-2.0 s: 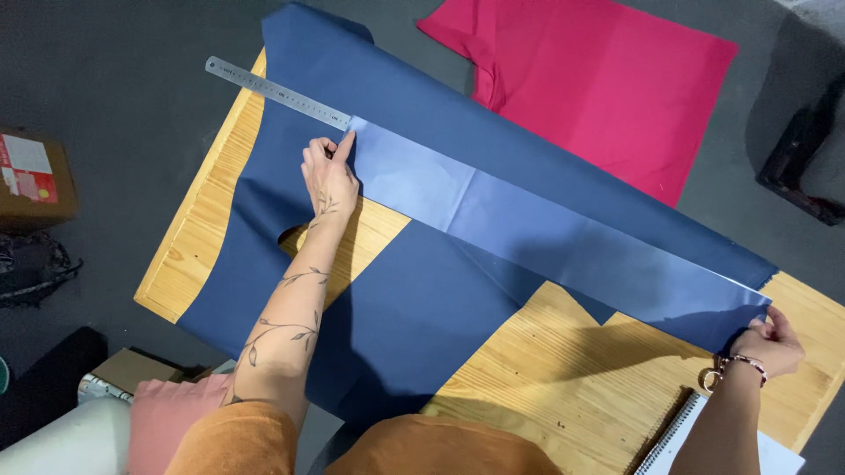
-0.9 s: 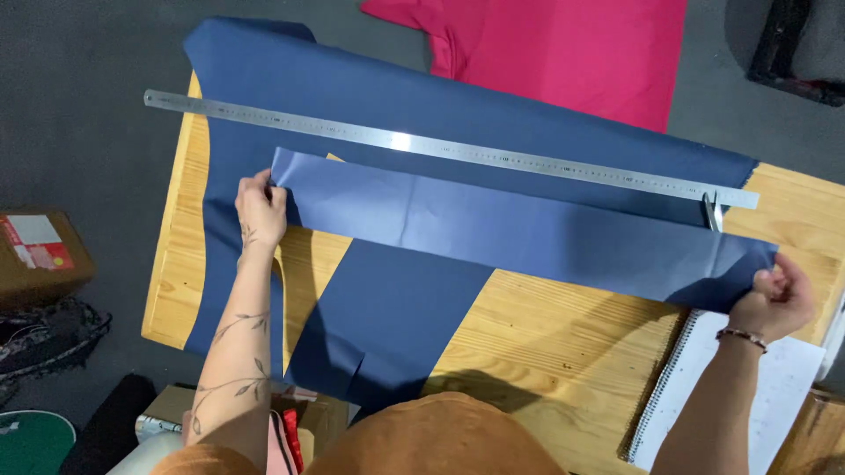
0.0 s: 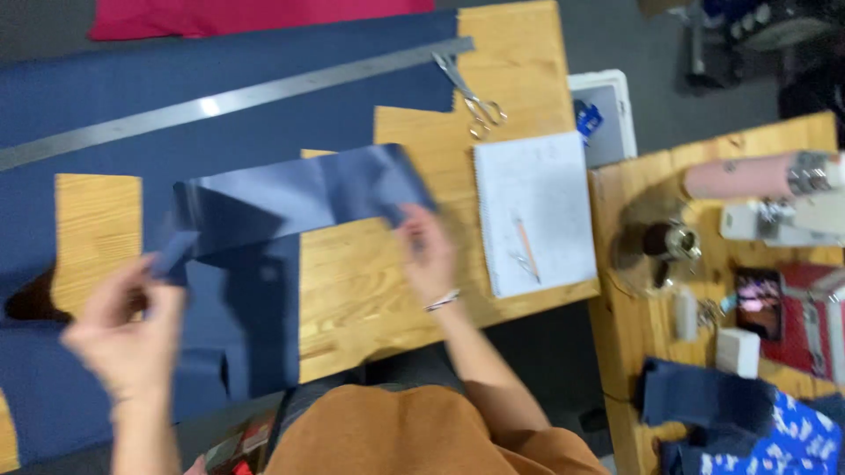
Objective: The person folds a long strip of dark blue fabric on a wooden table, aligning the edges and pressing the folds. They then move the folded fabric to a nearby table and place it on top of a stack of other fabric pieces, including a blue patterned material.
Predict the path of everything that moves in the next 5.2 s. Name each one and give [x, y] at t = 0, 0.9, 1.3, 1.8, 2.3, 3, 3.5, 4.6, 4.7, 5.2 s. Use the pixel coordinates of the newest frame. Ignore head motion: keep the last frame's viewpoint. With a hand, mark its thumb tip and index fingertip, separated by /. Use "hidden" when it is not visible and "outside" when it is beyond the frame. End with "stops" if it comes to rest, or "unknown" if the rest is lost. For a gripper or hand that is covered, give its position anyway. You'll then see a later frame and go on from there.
wide dark blue fabric strip: [297, 195] [390, 288] [390, 303] [386, 315] [387, 321] [352, 356] [494, 443] outside outside outside
left hand: [157, 283]/[152, 261] [429, 355]/[427, 334] [430, 374]/[425, 355] [395, 374]/[385, 352] [395, 389]/[382, 359] [311, 257]/[326, 243] [482, 370]/[495, 370] outside outside outside
right hand: [401, 229]/[404, 209] [422, 322]/[417, 309] [419, 335]/[417, 318] [394, 355]/[391, 336] [375, 363]/[379, 327] outside [544, 460]/[544, 467] outside outside outside

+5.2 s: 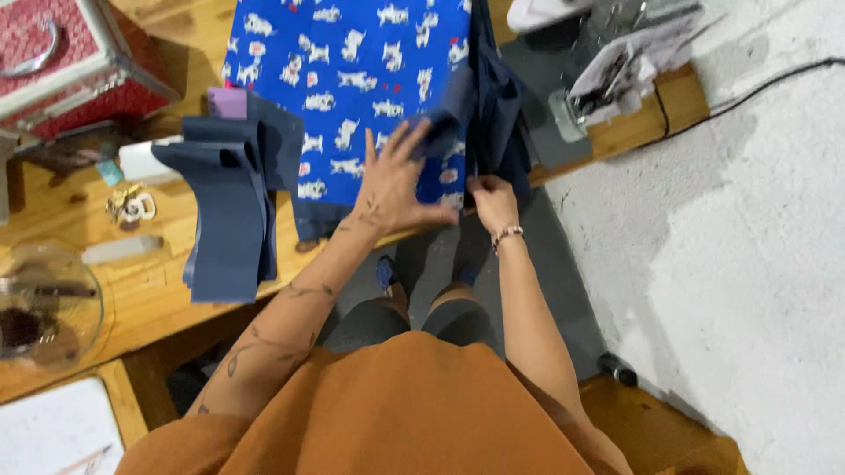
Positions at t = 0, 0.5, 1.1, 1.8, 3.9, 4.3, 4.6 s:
wide dark blue fabric strip: [446, 116] [351, 101] hidden hidden [274, 102] [343, 153] [545, 129]
blue dog-print fabric: [350, 86] [337, 50] [227, 81] [182, 67] [381, 54] stops
narrow dark blue fabric strip: hidden hidden hidden [402, 145] outside [308, 51] [308, 51]
left hand: [464, 218]/[430, 163] [382, 158]/[378, 157] [263, 66]/[252, 97] [212, 45]/[196, 56] [281, 146]/[290, 106] [322, 164]/[338, 127] [470, 200]/[455, 90]
right hand: [467, 177]/[470, 182] [385, 131]/[384, 132] [352, 149]/[368, 145] [421, 166]/[433, 149] outside [407, 98]/[363, 109] [531, 150]/[581, 129]

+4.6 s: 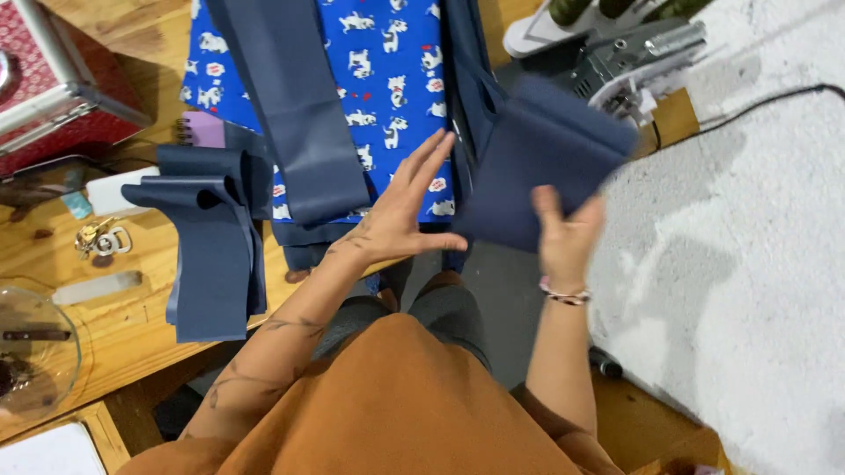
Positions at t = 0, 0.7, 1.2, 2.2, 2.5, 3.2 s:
wide dark blue fabric strip: [544, 165] [629, 195] [616, 189] [475, 166] [374, 111] hidden
blue dog-print fabric: [376, 86] [376, 86] [376, 86] [247, 157] [232, 139] [372, 86]
left hand: [470, 251]/[453, 139] [447, 220]/[465, 193] [458, 226]/[475, 192] [193, 99]/[203, 107] [184, 72]/[195, 78] [295, 170]/[301, 172]
right hand: [529, 186]/[581, 165] [622, 211]/[655, 198] [606, 203]/[641, 190] [484, 173]/[518, 150] [380, 127]/[414, 113] [477, 142]/[470, 135]

